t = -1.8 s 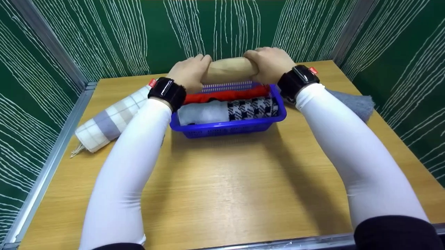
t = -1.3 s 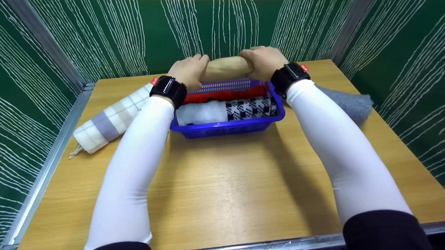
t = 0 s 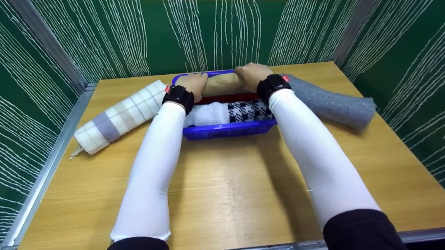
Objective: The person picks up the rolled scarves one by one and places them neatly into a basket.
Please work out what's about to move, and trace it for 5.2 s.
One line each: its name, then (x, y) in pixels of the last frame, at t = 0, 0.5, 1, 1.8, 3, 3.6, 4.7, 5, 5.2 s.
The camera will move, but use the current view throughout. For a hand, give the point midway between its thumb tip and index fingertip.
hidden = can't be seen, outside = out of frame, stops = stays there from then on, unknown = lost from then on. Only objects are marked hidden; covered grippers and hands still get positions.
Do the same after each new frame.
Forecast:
left hand: (211, 86) (212, 89) (211, 88) (213, 87) (207, 90) (208, 86) (193, 90) (186, 92) (181, 93)
right hand: (248, 80) (249, 85) (250, 83) (249, 76) (251, 82) (249, 77) (244, 86) (242, 89) (241, 91)

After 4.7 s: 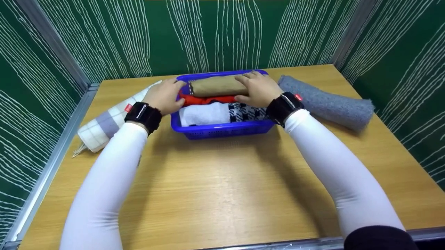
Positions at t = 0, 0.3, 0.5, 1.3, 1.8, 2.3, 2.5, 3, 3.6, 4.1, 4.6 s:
white and lavender plaid rolled scarf: (120, 116) (120, 116) (120, 116) (120, 116) (120, 116) (132, 113) (134, 112) (132, 112) (131, 116) (130, 122) (129, 131)
left hand: (194, 91) (188, 92) (183, 94) (155, 101) (139, 110) (127, 119) (125, 120) (124, 124) (122, 130) (116, 137) (113, 140)
right hand: (244, 87) (243, 90) (241, 92) (233, 103) (227, 108) (223, 113) (222, 114) (218, 118) (211, 123) (203, 126) (191, 129)

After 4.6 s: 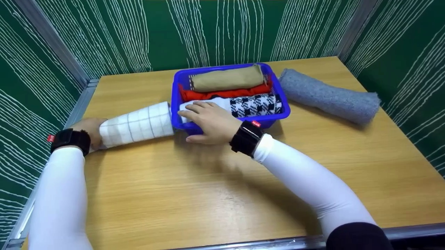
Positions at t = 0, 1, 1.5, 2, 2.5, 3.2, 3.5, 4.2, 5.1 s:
white and lavender plaid rolled scarf: (125, 129) (127, 136) (127, 140) (127, 143) (126, 143) (127, 143) (125, 143) (119, 143) (114, 132)
left hand: (113, 137) (117, 140) (118, 142) (119, 145) (119, 145) (114, 146) (110, 144) (106, 141) (101, 129)
right hand: (191, 125) (166, 137) (156, 142) (155, 146) (158, 146) (164, 145) (164, 145) (160, 145) (155, 137)

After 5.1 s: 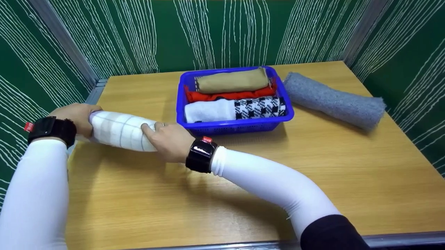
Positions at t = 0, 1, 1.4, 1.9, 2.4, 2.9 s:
white and lavender plaid rolled scarf: (120, 130) (123, 110) (132, 102) (144, 95) (155, 88) (170, 82)
left hand: (108, 127) (111, 109) (119, 103) (129, 97) (138, 90) (148, 84)
right hand: (160, 136) (168, 117) (178, 108) (188, 102) (201, 91) (214, 83)

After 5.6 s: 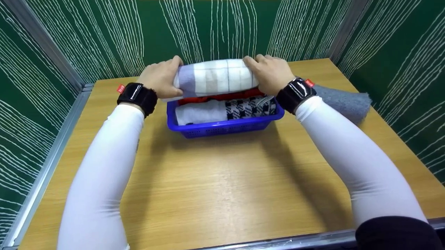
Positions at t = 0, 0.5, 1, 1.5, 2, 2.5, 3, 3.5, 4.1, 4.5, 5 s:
left hand: (191, 80) (194, 83) (196, 85) (200, 85) (194, 86) (194, 87) (195, 89) (204, 84) (214, 82) (217, 88) (222, 91)
right hand: (263, 69) (262, 75) (264, 79) (264, 78) (260, 80) (258, 81) (260, 82) (263, 77) (275, 72) (281, 75) (292, 77)

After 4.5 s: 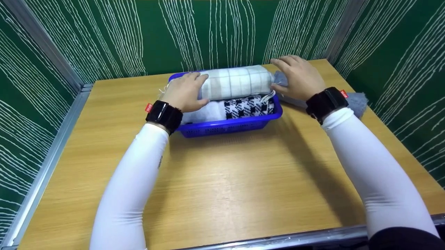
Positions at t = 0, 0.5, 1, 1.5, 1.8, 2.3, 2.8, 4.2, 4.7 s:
gray rolled scarf: (298, 99) (298, 99) (298, 99) (298, 99) (298, 99) (298, 99) (315, 97) (319, 102) (320, 109)
left hand: (217, 87) (222, 90) (231, 96) (242, 102) (248, 105) (255, 111) (259, 114) (285, 118) (300, 122)
right hand: (280, 73) (290, 75) (304, 77) (316, 84) (322, 88) (330, 94) (335, 99) (341, 107) (344, 108)

